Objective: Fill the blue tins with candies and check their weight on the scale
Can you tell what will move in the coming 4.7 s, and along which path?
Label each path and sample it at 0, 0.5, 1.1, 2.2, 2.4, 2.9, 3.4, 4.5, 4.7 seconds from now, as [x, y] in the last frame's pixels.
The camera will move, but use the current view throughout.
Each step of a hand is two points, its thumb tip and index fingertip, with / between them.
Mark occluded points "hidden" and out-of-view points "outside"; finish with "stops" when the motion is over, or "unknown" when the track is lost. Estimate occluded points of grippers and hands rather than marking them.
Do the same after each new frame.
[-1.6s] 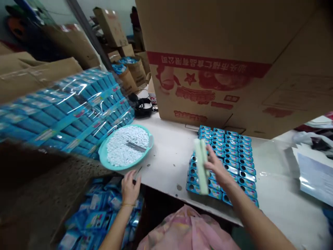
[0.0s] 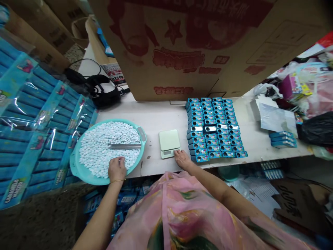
blue candy tin: [201, 159] [201, 159] [197, 158] [166, 138] [167, 137] stops
handful of white candies: hidden [102, 170] [106, 169] [109, 169] [109, 169] hidden hidden hidden hidden
left hand: [123, 158]/[124, 159] [101, 164]/[102, 165] [105, 165]/[103, 164] [108, 163]/[108, 163] [108, 163]/[108, 162] [117, 159]/[114, 159] [118, 159]/[116, 160] [166, 137]/[169, 135] [166, 135]/[168, 135]
right hand: [177, 157]/[174, 156] [202, 164]/[199, 159] [202, 162]/[198, 160] [168, 140]/[167, 141] [170, 138]/[168, 134] [194, 140]/[191, 140] [177, 137]/[176, 129] [185, 146]/[181, 144] [185, 145]/[182, 144]

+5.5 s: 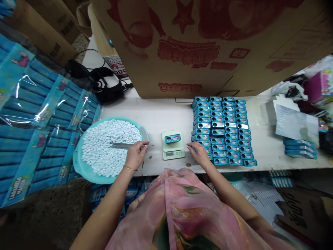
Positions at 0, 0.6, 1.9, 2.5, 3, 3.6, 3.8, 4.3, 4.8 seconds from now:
blue candy tin: [173, 139] [173, 139] [170, 144] [172, 141] [173, 142] [170, 141] [170, 132] [163, 104] [163, 104]
handful of white candies: hidden hidden [156, 149] [135, 166] [137, 169] [139, 172] [131, 169] [136, 169] [143, 162]
left hand: [148, 146]/[149, 143] [134, 155]/[132, 151] [155, 143]/[158, 143] [136, 165]/[138, 158] [151, 178]/[153, 167] [140, 172]/[142, 165] [132, 169]/[132, 161] [137, 168]/[137, 161] [143, 161]/[146, 155]
right hand: [189, 148]/[186, 146] [177, 142]/[176, 134] [177, 147]/[174, 140] [178, 151]/[176, 142] [150, 177]/[150, 179] [168, 152]/[165, 143] [173, 132]/[169, 125] [178, 110]/[176, 104] [203, 160]/[200, 160]

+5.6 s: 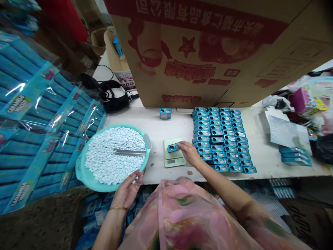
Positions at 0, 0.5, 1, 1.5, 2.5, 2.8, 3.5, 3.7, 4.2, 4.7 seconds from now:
blue candy tin: [174, 147] [175, 146] [175, 147] [177, 147] [175, 146] [175, 146] [175, 147] [175, 146] [175, 147] [162, 160]
handful of white candies: hidden hidden hidden hidden hidden hidden [111, 170] [114, 172] [136, 175] [158, 159]
left hand: [136, 177]/[137, 171] [129, 169]/[129, 165] [136, 165]/[138, 161] [172, 149]/[177, 148] [133, 167]/[129, 162] [131, 163]/[130, 161] [110, 167]/[110, 166] [110, 170]/[112, 168] [134, 172]/[136, 168] [154, 152]/[158, 151]
right hand: [181, 148]/[175, 144] [182, 150]/[180, 140] [181, 151]/[178, 140] [182, 149]/[180, 141] [193, 150]/[191, 145] [191, 150]/[188, 145] [182, 151]/[182, 140] [183, 151]/[184, 142] [180, 152]/[180, 143] [168, 161]/[160, 155]

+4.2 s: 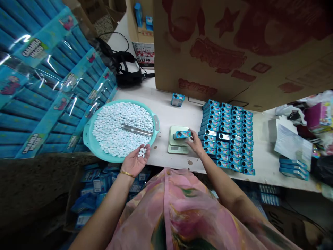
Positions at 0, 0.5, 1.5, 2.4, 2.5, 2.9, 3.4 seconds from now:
blue candy tin: [183, 135] [172, 142] [183, 140] [187, 134] stops
handful of white candies: [142, 152] [165, 142] [172, 138] [164, 140] [161, 141] [158, 157] [155, 162]
left hand: [140, 149]/[143, 145] [162, 135]/[167, 134] [172, 132]/[174, 132] [163, 135]/[166, 133] [160, 135]/[164, 133] [157, 151]/[161, 147] [158, 155]/[163, 153]
right hand: [186, 141]/[188, 132] [178, 144]/[170, 137] [186, 143]/[180, 135] [190, 138]/[192, 132] [190, 138]/[191, 132] [175, 156]/[170, 150] [159, 163]/[158, 163]

